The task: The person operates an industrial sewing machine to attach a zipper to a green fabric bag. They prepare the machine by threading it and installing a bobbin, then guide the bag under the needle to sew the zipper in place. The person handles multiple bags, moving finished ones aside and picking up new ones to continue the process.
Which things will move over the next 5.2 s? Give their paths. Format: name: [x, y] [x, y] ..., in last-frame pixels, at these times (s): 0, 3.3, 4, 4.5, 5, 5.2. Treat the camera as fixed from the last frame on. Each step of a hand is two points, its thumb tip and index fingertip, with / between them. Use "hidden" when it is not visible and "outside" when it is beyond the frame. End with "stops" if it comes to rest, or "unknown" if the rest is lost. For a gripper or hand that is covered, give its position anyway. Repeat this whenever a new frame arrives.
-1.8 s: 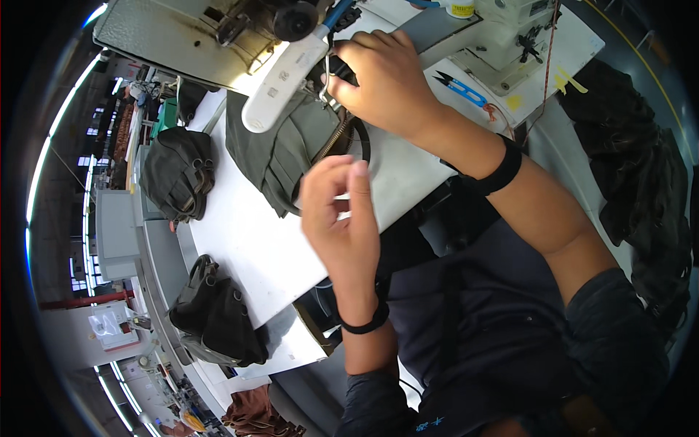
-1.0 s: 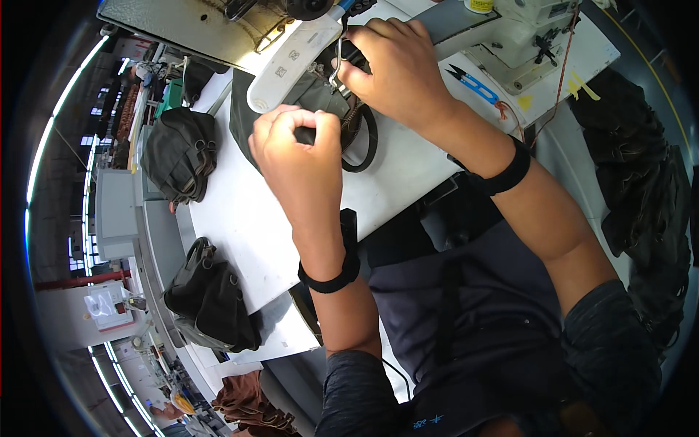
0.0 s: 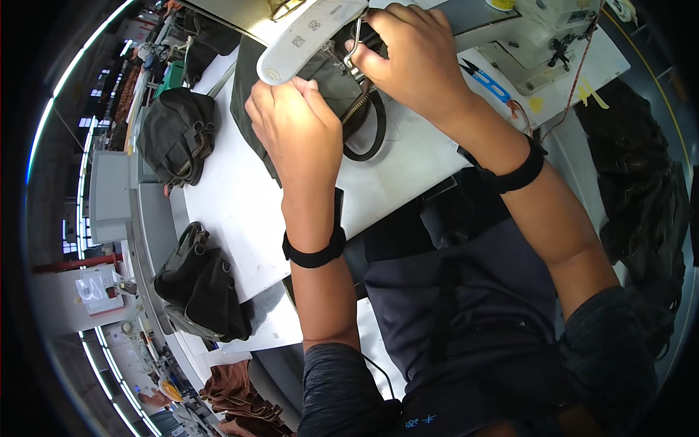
left hand: [311, 89]/[303, 89] [327, 114]/[343, 84] [335, 111]/[344, 85] [339, 120]/[335, 91] [338, 113]/[344, 80] [335, 115]/[344, 82]

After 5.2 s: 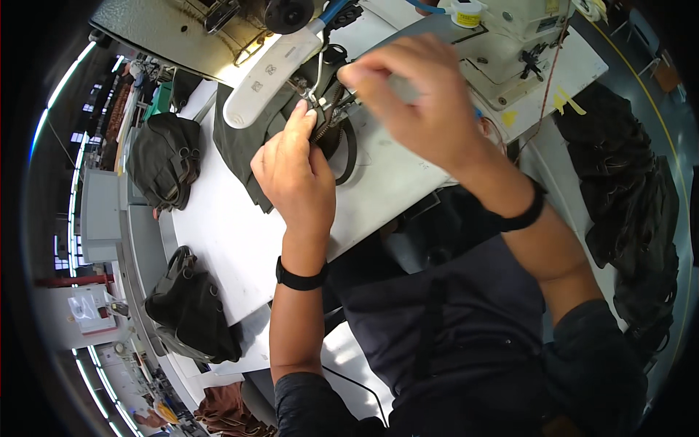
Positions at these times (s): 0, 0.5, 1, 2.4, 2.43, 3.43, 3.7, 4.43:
olive green fabric bag with zipper: [273, 137] [269, 138] [275, 140] [275, 141] [271, 143] [276, 136] [273, 138] [260, 144]
left hand: [307, 146]/[313, 114] [308, 146]/[315, 115] [305, 147]/[311, 115] [316, 136]/[313, 119] stops
right hand: [353, 80]/[366, 82] [335, 84]/[348, 80] [330, 121]/[327, 138] [337, 100]/[335, 114] [337, 100]/[337, 110] [339, 105]/[332, 99] [336, 101]/[337, 105] [337, 101]/[345, 98]

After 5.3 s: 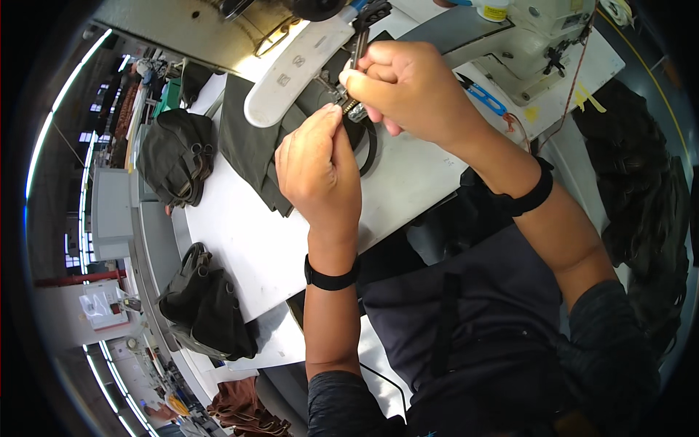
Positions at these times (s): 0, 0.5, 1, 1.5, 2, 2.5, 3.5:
olive green fabric bag with zipper: [284, 140] [278, 137] [271, 134] [299, 138] [302, 184] [353, 224] [352, 224]
left hand: [336, 122]/[338, 112] [336, 118]/[337, 111] [335, 116]/[335, 109] [298, 94]/[313, 71] [301, 103]/[298, 93] [335, 109]/[338, 108] [333, 106]/[340, 97]
right hand: [349, 80]/[362, 96] [349, 76]/[362, 93] [349, 78]/[362, 93] [349, 74]/[359, 90] [350, 72]/[357, 78] [348, 78]/[362, 77] [357, 75]/[370, 79]

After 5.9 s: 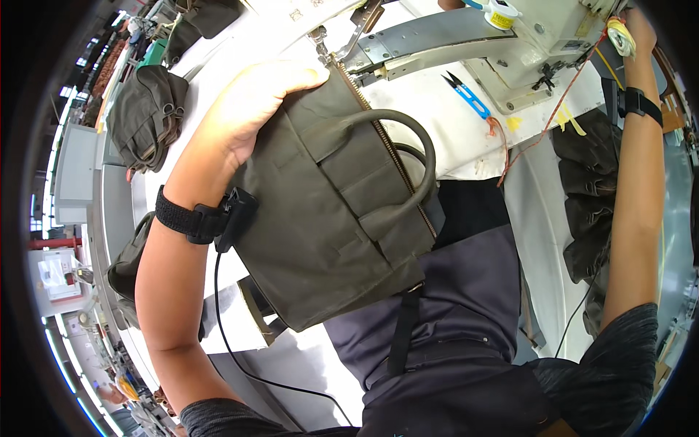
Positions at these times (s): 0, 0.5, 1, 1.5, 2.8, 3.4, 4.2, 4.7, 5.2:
olive green fabric bag with zipper: [328, 202] [326, 200] [329, 198] [329, 209] [332, 211] [324, 205] [315, 174] [344, 242] [360, 221]
left hand: [315, 79]/[321, 73] [307, 80]/[316, 71] [309, 72]/[319, 69] [318, 85]/[317, 81] [311, 84]/[311, 93] [309, 73]/[311, 72] [261, 59]/[280, 34] unknown

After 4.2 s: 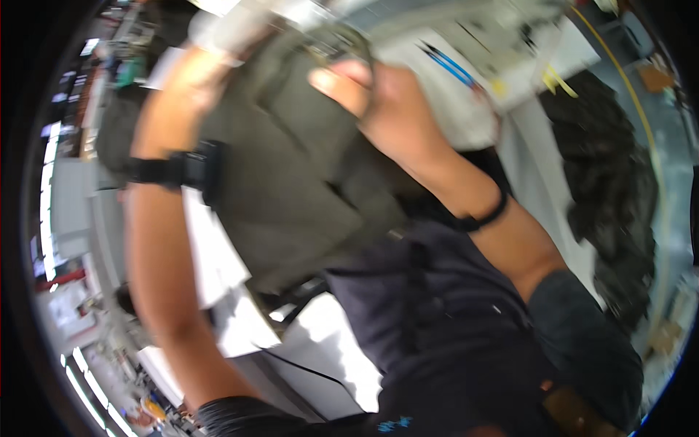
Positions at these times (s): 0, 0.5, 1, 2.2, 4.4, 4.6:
olive green fabric bag with zipper: [300, 164] [340, 231] [353, 207] [300, 165] [283, 161] [276, 176]
right hand: [318, 82]/[321, 90] [388, 154]/[391, 162] [399, 161]/[418, 174] [377, 171]/[386, 209] [387, 152]/[404, 181] [385, 160]/[406, 186]

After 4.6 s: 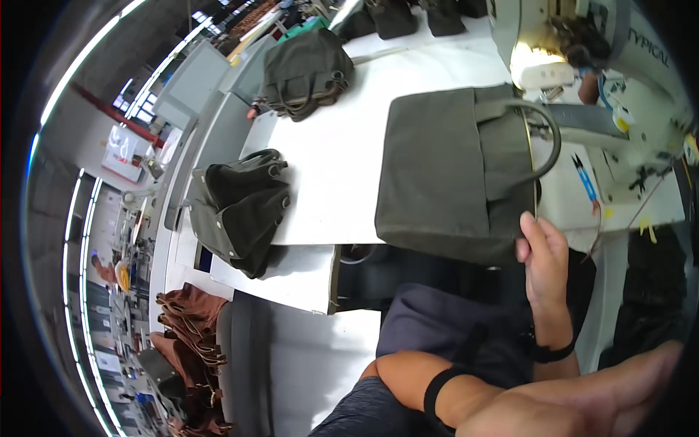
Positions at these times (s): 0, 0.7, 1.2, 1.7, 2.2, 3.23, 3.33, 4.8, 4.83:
olive green fabric bag with zipper: [459, 175] [456, 172] [468, 165] [501, 171] [497, 156] [491, 140] [490, 135] [474, 107] [475, 107]
right hand: [534, 213]/[535, 239] [522, 214]/[517, 231] [524, 211]/[516, 240] [538, 209]/[534, 245] [537, 207]/[534, 244] [536, 168]/[530, 201] [534, 161]/[528, 194] [532, 124]/[521, 134] [532, 124]/[521, 134]

